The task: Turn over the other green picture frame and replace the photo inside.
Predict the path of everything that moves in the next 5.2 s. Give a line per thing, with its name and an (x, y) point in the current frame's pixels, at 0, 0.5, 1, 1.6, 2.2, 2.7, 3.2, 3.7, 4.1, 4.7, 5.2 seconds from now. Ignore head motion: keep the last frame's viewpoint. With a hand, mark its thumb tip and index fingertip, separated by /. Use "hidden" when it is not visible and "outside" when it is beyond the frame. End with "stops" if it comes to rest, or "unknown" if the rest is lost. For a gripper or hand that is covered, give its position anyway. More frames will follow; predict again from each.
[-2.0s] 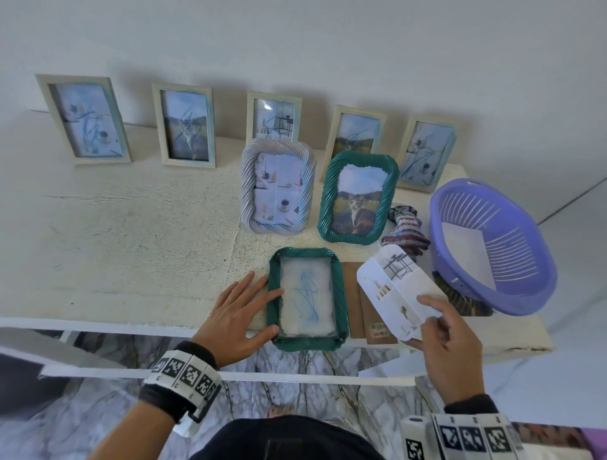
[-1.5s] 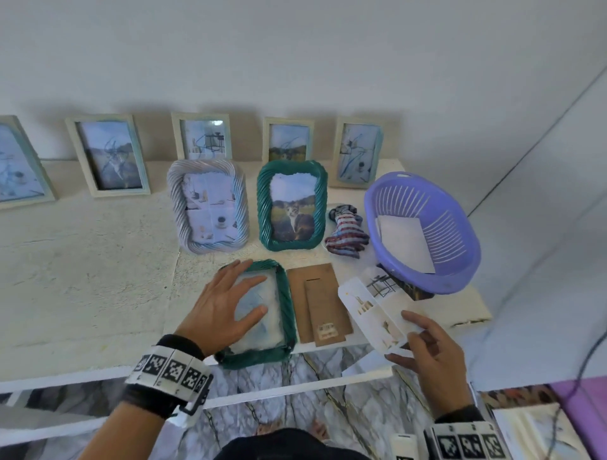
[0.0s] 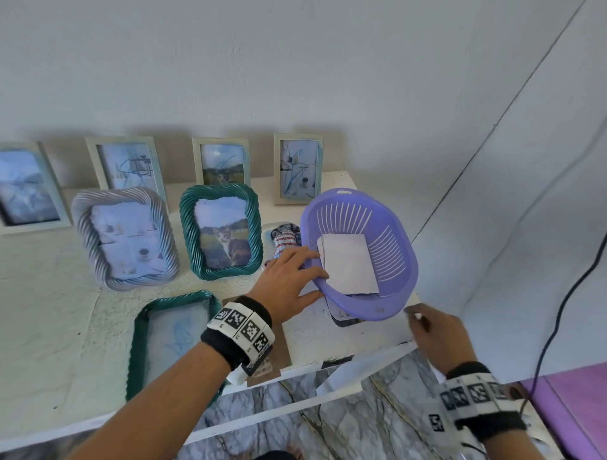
cat photo print with white back: (348, 264) (348, 264) (347, 263) (323, 236) (172, 337) (174, 350) (176, 354) (176, 354) (176, 354) hidden hidden
brown cardboard frame backing: (266, 349) (266, 349) (266, 349) (266, 349) (266, 349) (266, 349) (266, 349) (266, 349) (259, 330) (181, 353) (182, 353)
left hand: (322, 293)/(323, 278) (329, 294)/(325, 278) (329, 294)/(325, 279) (272, 257)/(269, 233) (147, 340)/(144, 332) (149, 362)/(141, 342) (147, 361)/(142, 335) (141, 359)/(140, 339) (140, 364)/(141, 344) stops
right hand: (410, 318)/(405, 319) (341, 232)/(341, 220) (345, 260)/(341, 232) (337, 191)/(323, 190) (207, 326)/(203, 317) (201, 337)/(203, 330) (200, 341)/(203, 322) (218, 327)/(228, 312) (239, 335)/(266, 320) (149, 360)/(193, 326) (144, 363)/(193, 330)

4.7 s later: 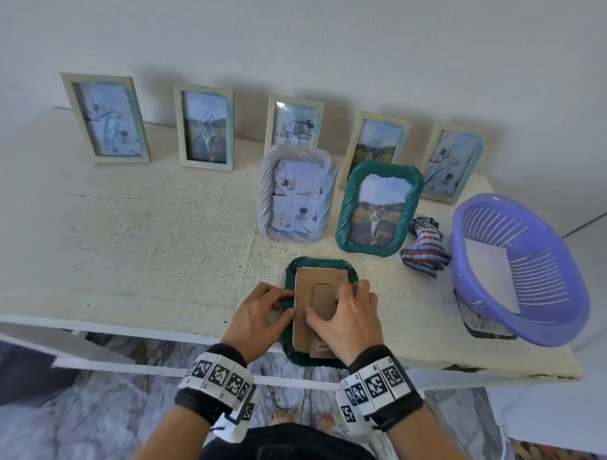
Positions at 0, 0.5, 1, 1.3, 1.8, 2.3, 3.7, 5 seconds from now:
left hand: (293, 309)/(293, 293) (292, 310)/(294, 293) (322, 345)/(326, 325) (321, 346)/(327, 325) (321, 346)/(327, 325) (321, 346)/(328, 326) (283, 350)/(294, 347) (324, 315)/(333, 294)
right hand: (306, 308)/(338, 290) (302, 310)/(336, 293) (353, 354)/(356, 355) (352, 360)/(359, 358) (354, 356)/(358, 354) (353, 358)/(356, 360) (319, 372)/(321, 342) (351, 295)/(346, 271)

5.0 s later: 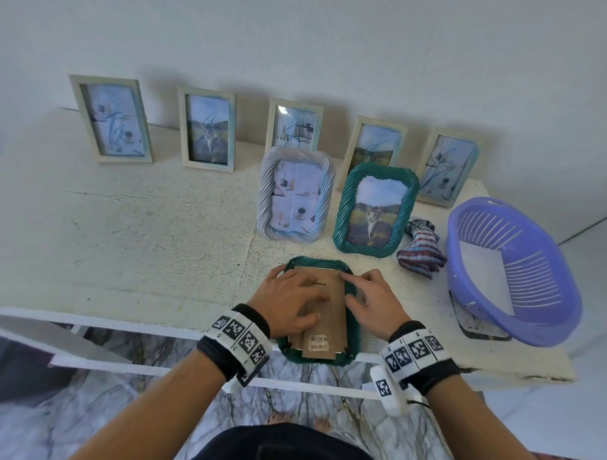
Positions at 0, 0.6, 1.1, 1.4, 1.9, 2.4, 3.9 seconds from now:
green rope-edged picture frame: (319, 311) (317, 311) (317, 311) (317, 312) (308, 298) (358, 301) (325, 306)
cat photo print with white back: hidden hidden hidden hidden hidden (357, 299) (322, 304)
brown cardboard frame backing: (318, 312) (317, 312) (317, 312) (317, 312) (312, 299) hidden hidden
striped cloth: (421, 248) (421, 248) (421, 248) (421, 248) (421, 248) (421, 248) (393, 283)
left hand: (320, 313)/(329, 293) (298, 283)/(291, 266) (297, 278)/(296, 271) (293, 286)/(289, 275) (290, 268)/(283, 250) (317, 302)/(323, 280) (293, 302)/(295, 279)
right hand: (347, 294)/(342, 271) (329, 315)/(331, 287) (329, 315)/(331, 289) (330, 315)/(331, 288) (323, 296)/(322, 277) (391, 304)/(385, 294) (401, 278)/(405, 271)

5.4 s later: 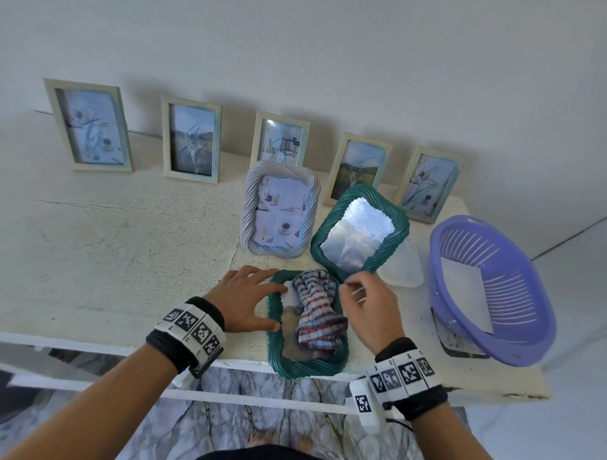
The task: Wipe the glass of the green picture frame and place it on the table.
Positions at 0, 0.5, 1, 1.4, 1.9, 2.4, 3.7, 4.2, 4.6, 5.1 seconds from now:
striped cloth: (319, 311) (319, 311) (319, 311) (319, 311) (319, 311) (307, 297) (307, 327) (310, 332) (305, 336) (306, 345)
left hand: (281, 324)/(288, 283) (282, 325)/(288, 284) (282, 324)/(289, 283) (281, 324)/(288, 282) (282, 325)/(289, 283) (283, 337)/(287, 285) stops
right hand: (343, 287)/(345, 285) (370, 255)/(372, 245) (383, 236)/(385, 230) (376, 236)/(379, 230) (361, 253)/(363, 259) (314, 311)/(305, 279) (321, 360)/(303, 341) (321, 367)/(305, 347) (316, 364)/(301, 345) (319, 369)/(304, 357)

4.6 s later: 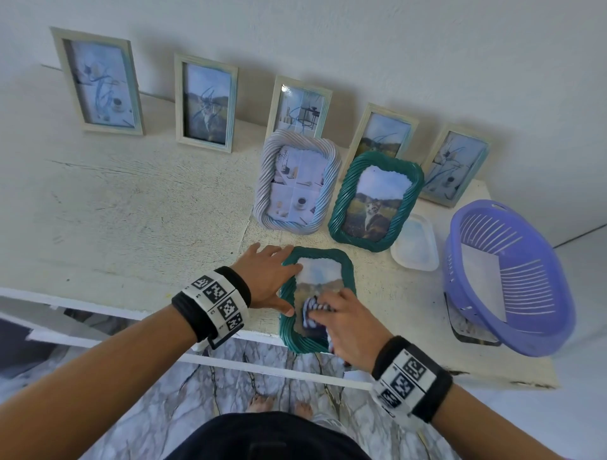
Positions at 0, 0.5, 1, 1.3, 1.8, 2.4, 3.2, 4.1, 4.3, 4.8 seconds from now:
striped cloth: (316, 313) (316, 322) (334, 323) (340, 304) (310, 326) (304, 267) (325, 302) (415, 266) (413, 238) (415, 242)
left hand: (294, 312)/(299, 264) (294, 314)/(298, 266) (295, 312)/(298, 265) (296, 312)/(299, 265) (296, 312)/(300, 264) (297, 313)/(294, 250) stops
right hand: (326, 341)/(311, 322) (328, 345)/(314, 333) (347, 339)/(336, 337) (351, 316)/(335, 305) (326, 346)/(313, 341) (311, 280)/(300, 274) (334, 308)/(318, 299) (420, 251)/(421, 246) (413, 234)/(418, 227) (404, 254)/(410, 241)

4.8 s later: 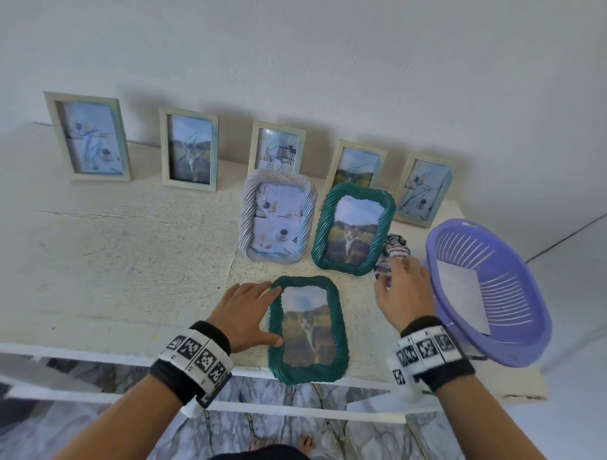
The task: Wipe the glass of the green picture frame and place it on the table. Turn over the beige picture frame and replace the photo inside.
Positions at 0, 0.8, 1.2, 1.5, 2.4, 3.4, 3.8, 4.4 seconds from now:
green rope-edged picture frame: (307, 329) (315, 315) (312, 296) (325, 303) (222, 272) (174, 207) stops
cat photo print with white back: (307, 327) (311, 312) hidden hidden (220, 274) (173, 208) stops
brown cardboard frame backing: hidden hidden (327, 307) (351, 296) hidden hidden hidden hidden
left hand: (286, 339)/(280, 281) (324, 317)/(303, 277) (325, 277)/(316, 267) (345, 294)/(321, 256) (159, 217)/(196, 232) (111, 154)/(153, 190) (27, 104)/(78, 124) (31, 75)/(60, 112)
right hand: (384, 276)/(388, 263) (351, 300)/(334, 293) (328, 312)/(332, 297) (366, 304)/(360, 292) (266, 236)/(244, 237) (211, 208)/(214, 193) (134, 124)/(140, 104) (105, 101)/(101, 94)

